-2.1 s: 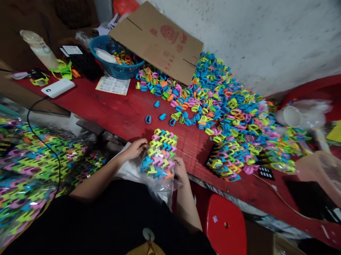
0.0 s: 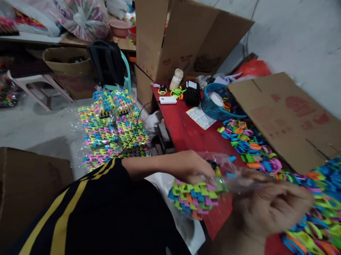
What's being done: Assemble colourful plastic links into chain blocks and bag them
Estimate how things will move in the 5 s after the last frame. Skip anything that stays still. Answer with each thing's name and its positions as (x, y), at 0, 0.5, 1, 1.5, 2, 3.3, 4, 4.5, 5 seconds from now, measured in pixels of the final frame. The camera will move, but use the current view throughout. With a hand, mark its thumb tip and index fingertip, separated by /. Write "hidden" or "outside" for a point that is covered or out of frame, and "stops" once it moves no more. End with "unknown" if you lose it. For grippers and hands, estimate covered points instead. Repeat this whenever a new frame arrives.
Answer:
bagged block of colourful links: (196, 193) (142, 98) (134, 105) (127, 111) (127, 111) hidden hidden hidden hidden
block of colourful links: outside outside outside outside outside outside (278, 229) stops
clear plastic bag: hidden hidden hidden hidden hidden (247, 205) (206, 197) (218, 237) (224, 236)
left hand: (211, 182)/(208, 184) (122, 60)/(120, 78) unknown
right hand: (261, 185)/(270, 184) (221, 184)/(218, 184) (223, 188)/(216, 186) (223, 187)/(214, 185) (223, 182)/(212, 182) outside (208, 201)/(209, 194) (227, 239)/(211, 208) outside

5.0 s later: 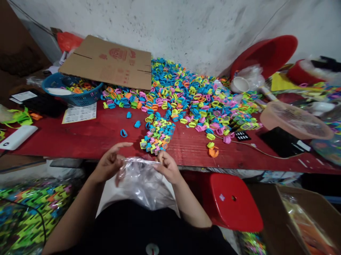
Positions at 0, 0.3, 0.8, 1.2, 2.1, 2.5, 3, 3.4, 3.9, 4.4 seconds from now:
block of colourful links: (157, 135) (157, 135) (157, 135) (158, 151) (148, 144) (148, 157) (143, 166) (144, 165) (114, 174) (83, 204)
clear plastic bag: (143, 181) (154, 182) (153, 155) (153, 184) (161, 160) (147, 178) (141, 178) (145, 174) (128, 181) (122, 182)
left hand: (127, 161)/(134, 150) (133, 163)/(129, 163) unknown
right hand: (157, 164)/(165, 163) (173, 162)/(175, 159) (168, 145)/(170, 151) (162, 170)/(163, 173) unknown

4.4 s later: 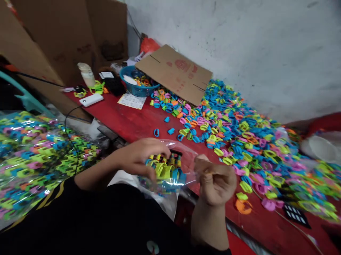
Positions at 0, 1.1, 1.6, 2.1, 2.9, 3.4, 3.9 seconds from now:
block of colourful links: (164, 172) hidden hidden outside hidden hidden outside
clear plastic bag: (166, 172) hidden hidden outside hidden hidden outside
right hand: (206, 171)/(206, 176) (166, 148)/(167, 148) (167, 149)/(169, 150) stops

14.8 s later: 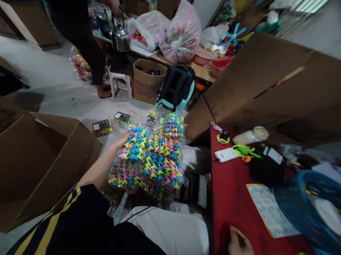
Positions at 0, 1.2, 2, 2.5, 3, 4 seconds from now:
block of colourful links: (135, 142) (137, 135) stops
clear plastic bag: (134, 143) (136, 136) stops
white power bank: (226, 154) (244, 153) hidden hidden outside (41, 213)
left hand: (136, 131)/(135, 132) (241, 167)/(239, 151) unknown
right hand: (232, 224)/(228, 230) outside outside outside outside (15, 222)/(47, 211)

